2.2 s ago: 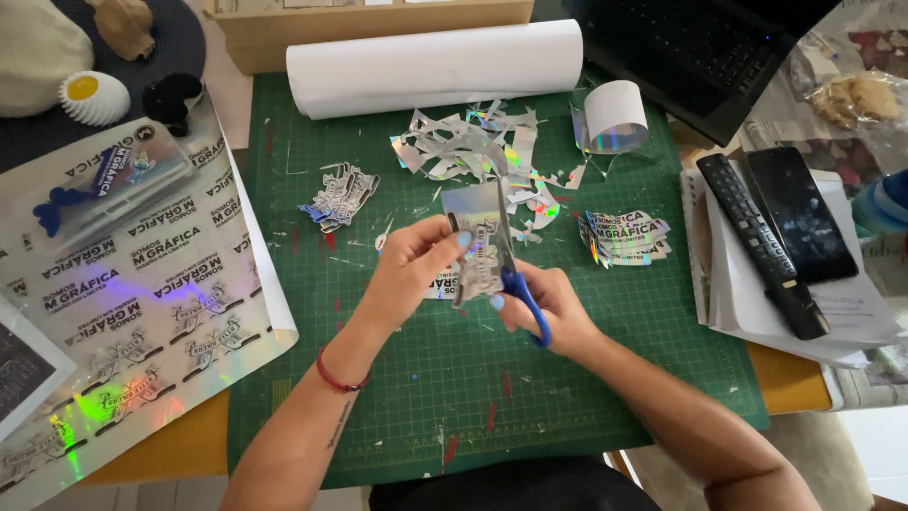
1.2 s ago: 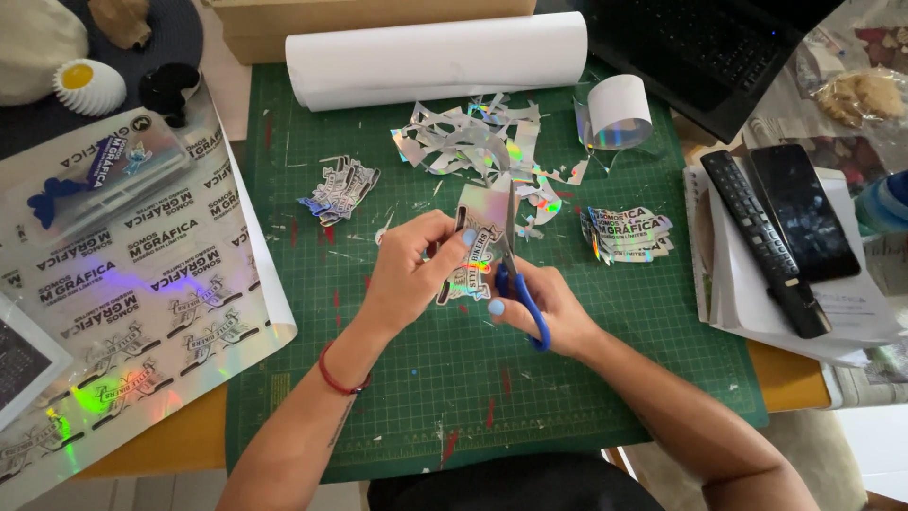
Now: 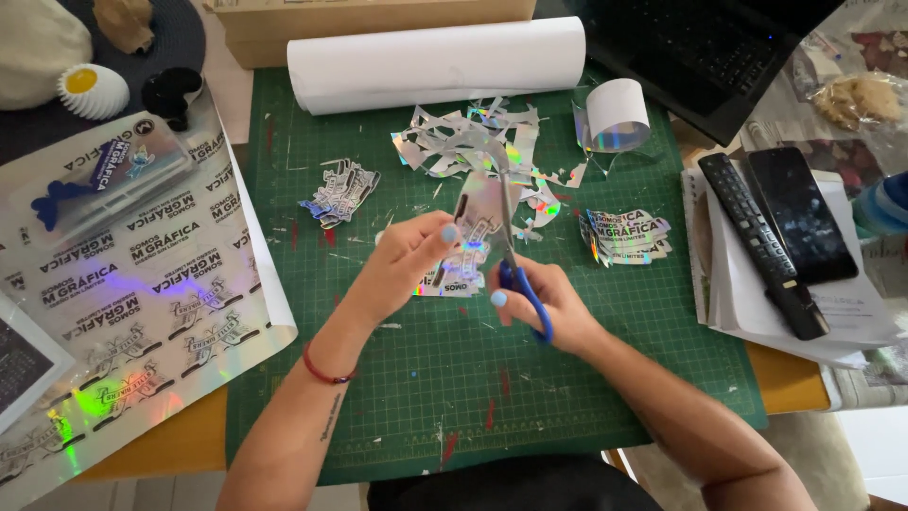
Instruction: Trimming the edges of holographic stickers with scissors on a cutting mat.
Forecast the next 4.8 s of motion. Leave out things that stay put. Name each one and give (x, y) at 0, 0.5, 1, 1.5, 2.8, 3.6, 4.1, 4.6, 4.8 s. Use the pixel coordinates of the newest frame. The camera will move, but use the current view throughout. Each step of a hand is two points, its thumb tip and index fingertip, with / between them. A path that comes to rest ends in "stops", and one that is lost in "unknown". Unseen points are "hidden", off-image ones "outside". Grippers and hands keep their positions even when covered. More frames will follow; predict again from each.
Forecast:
left hand: (452, 238)/(462, 257) (482, 240)/(493, 262) (468, 236)/(475, 268) (468, 236)/(466, 269) (477, 245)/(467, 280) (493, 249)/(483, 292) (495, 250)/(503, 280) (489, 241)/(495, 264) (484, 239)/(490, 268)

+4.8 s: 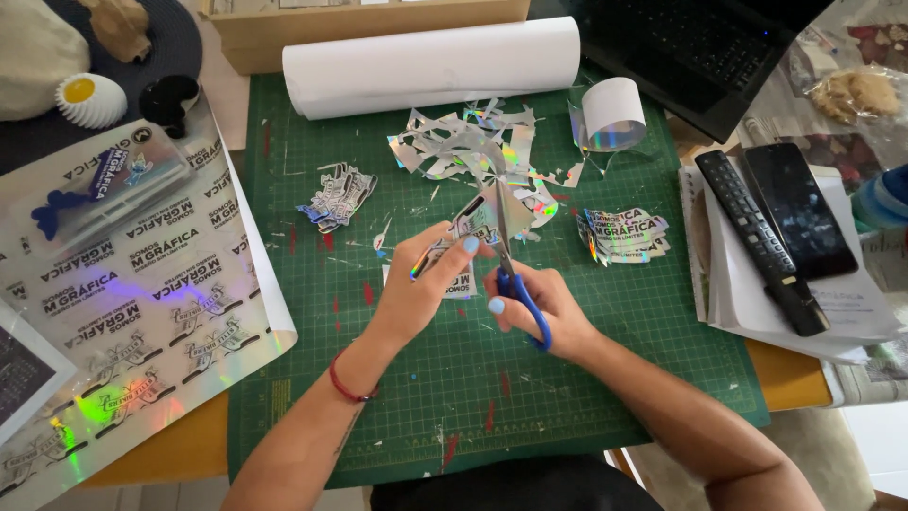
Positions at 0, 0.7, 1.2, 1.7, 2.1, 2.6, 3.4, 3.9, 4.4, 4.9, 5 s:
blue-handled scissors: (508, 267) (497, 279) (495, 275) (495, 279) (490, 282) (493, 283) (494, 282) (502, 275) stops
holographic logo sticker: (470, 234) (448, 233) (454, 236) (449, 232) (445, 226) (445, 222) (451, 224) (457, 244) stops
left hand: (480, 240)/(486, 269) (457, 241)/(447, 276) (463, 243)/(449, 273) (456, 240)/(448, 262) (462, 233)/(451, 262) (464, 239)/(450, 265) (471, 244)/(451, 273) (471, 253)/(460, 283) (470, 256)/(469, 279) stops
right hand: (487, 303)/(489, 306) (478, 315)/(482, 315) (477, 316)/(474, 311) (477, 320)/(480, 317) (475, 322)/(480, 321) (475, 328)/(478, 321) (477, 325)/(477, 320) (490, 321)/(474, 308) (499, 327)/(478, 312) (492, 319)/(480, 311) (491, 319)/(481, 311)

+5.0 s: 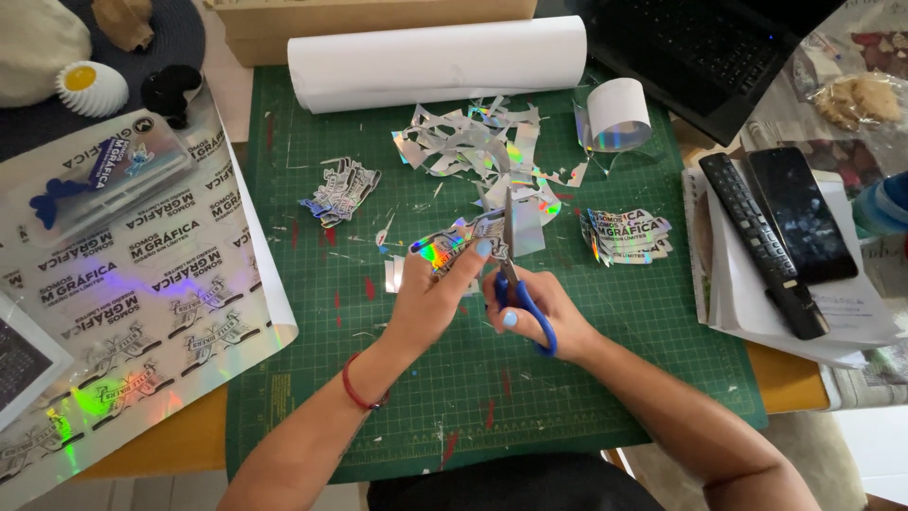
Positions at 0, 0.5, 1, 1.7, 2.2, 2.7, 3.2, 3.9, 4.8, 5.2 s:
holographic logo sticker: (463, 241) (455, 239) (461, 236) (475, 247) (469, 246) (480, 252) (484, 254) (470, 250) (478, 249) (467, 250)
left hand: (479, 259)/(477, 282) (473, 252)/(475, 276) (476, 244)/(468, 276) (486, 254)/(477, 280) (488, 256)/(474, 283) (491, 263)/(482, 291) (500, 251)/(495, 281) (489, 249)/(479, 274) (497, 263)/(487, 283) (492, 260)/(484, 278)
right hand: (495, 317)/(485, 309) (496, 323)/(494, 313) (499, 316)/(497, 310) (506, 310)/(487, 298) (506, 313)/(497, 309) (503, 310)/(496, 304) (510, 304)/(493, 297) (505, 309)/(493, 301) stops

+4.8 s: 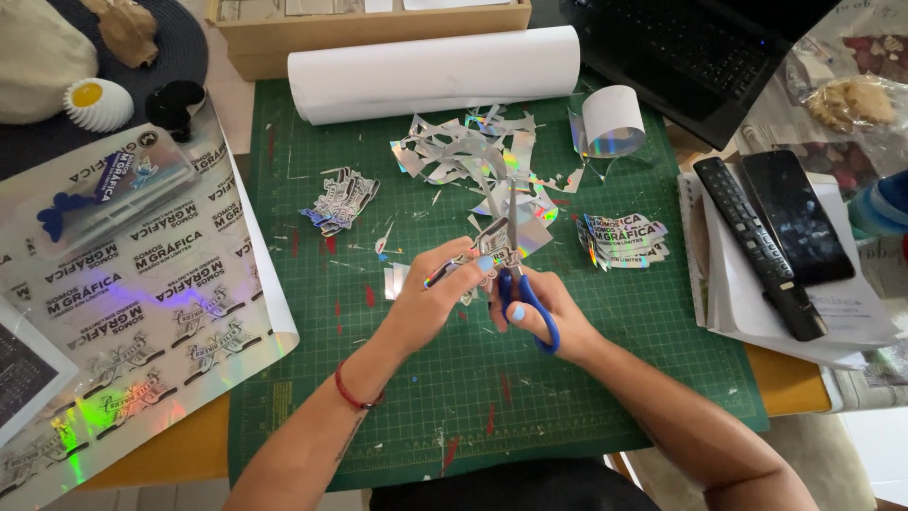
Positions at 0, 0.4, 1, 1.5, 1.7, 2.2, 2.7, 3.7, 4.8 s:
blue-handled scissors: (514, 265) (510, 267) (507, 273) (510, 267) (517, 262) (501, 278) stops
holographic logo sticker: (474, 254) (464, 255) (449, 258) (459, 257) (464, 255) (465, 286) (465, 286) (480, 292) (475, 294)
left hand: (493, 268)/(483, 288) (487, 265)/(480, 283) (464, 269)/(457, 284) (477, 276)/(472, 287) (477, 282)/(473, 272) (466, 254)/(472, 257) (464, 248)/(469, 257) (473, 260)/(477, 271) (471, 264)/(474, 277)
right hand: (504, 308)/(493, 309) (501, 314)/(492, 306) (502, 320)/(500, 315) (500, 314)/(497, 313) (509, 312)/(505, 312) (493, 324)/(498, 319) (495, 321)/(487, 325) (482, 321)/(490, 332) (486, 321)/(497, 333)

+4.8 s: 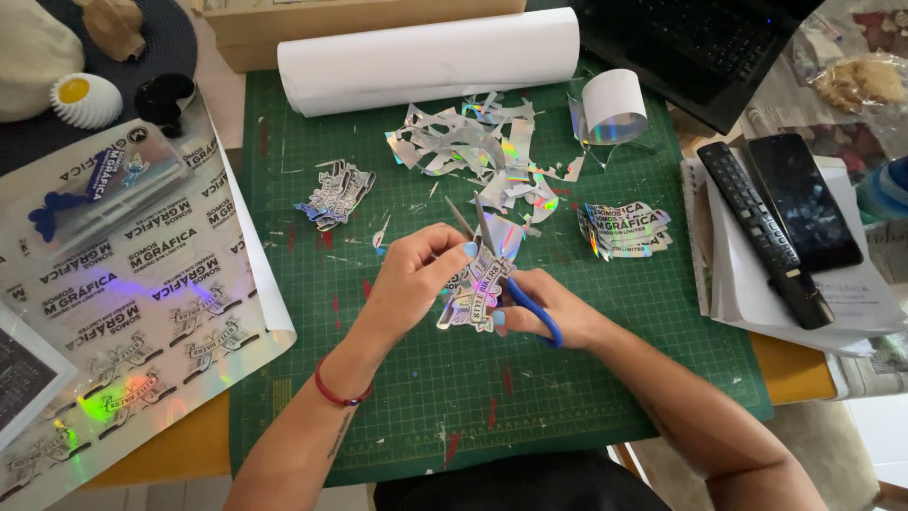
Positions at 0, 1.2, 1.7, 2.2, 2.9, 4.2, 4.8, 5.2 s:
blue-handled scissors: (501, 274) (508, 274) (510, 274) (509, 275) (507, 273) (502, 273) (526, 251) (518, 257)
holographic logo sticker: (474, 288) (496, 291) (500, 291) (501, 291) (500, 290) (462, 286) (486, 242) (471, 246)
left hand: (469, 257)/(472, 271) (483, 255)/(484, 277) (488, 254)/(486, 276) (490, 253)/(488, 276) (488, 253)/(487, 272) (460, 251)/(465, 258) (496, 253)/(496, 245) (470, 237)/(477, 252)
right hand: (486, 315)/(497, 327) (484, 315)/(493, 317) (482, 313)/(491, 321) (483, 313)/(488, 321) (483, 312)/(493, 323) (487, 312)/(501, 329) (501, 279)/(504, 293) (491, 291)/(491, 296)

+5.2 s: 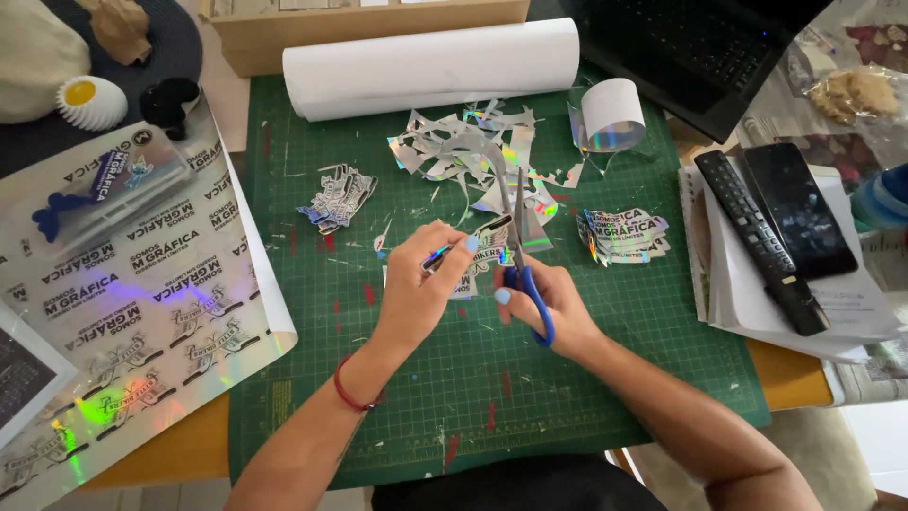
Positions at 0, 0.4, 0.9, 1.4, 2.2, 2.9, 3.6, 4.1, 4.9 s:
blue-handled scissors: (519, 261) (520, 260) (518, 259) (516, 261) (513, 267) (536, 227) (538, 241) (547, 238) (493, 280)
holographic logo sticker: (472, 250) (469, 247) (461, 243) (450, 237) (435, 226) (437, 216) (477, 236) (450, 226) (445, 221)
left hand: (472, 241)/(479, 256) (472, 241)/(477, 255) (465, 236)/(468, 244) (453, 233)/(455, 248) (429, 220)/(425, 249) (440, 214)/(438, 226) (487, 248)/(483, 262) (460, 238)/(458, 252) (450, 228)/(446, 255)
right hand: (492, 295)/(492, 300) (492, 291)/(496, 302) (495, 293)/(498, 299) (499, 296)/(502, 301) (497, 304)/(509, 312) (510, 257)/(507, 258) (508, 275)/(506, 275) (514, 267)/(504, 257) (479, 327)/(475, 308)

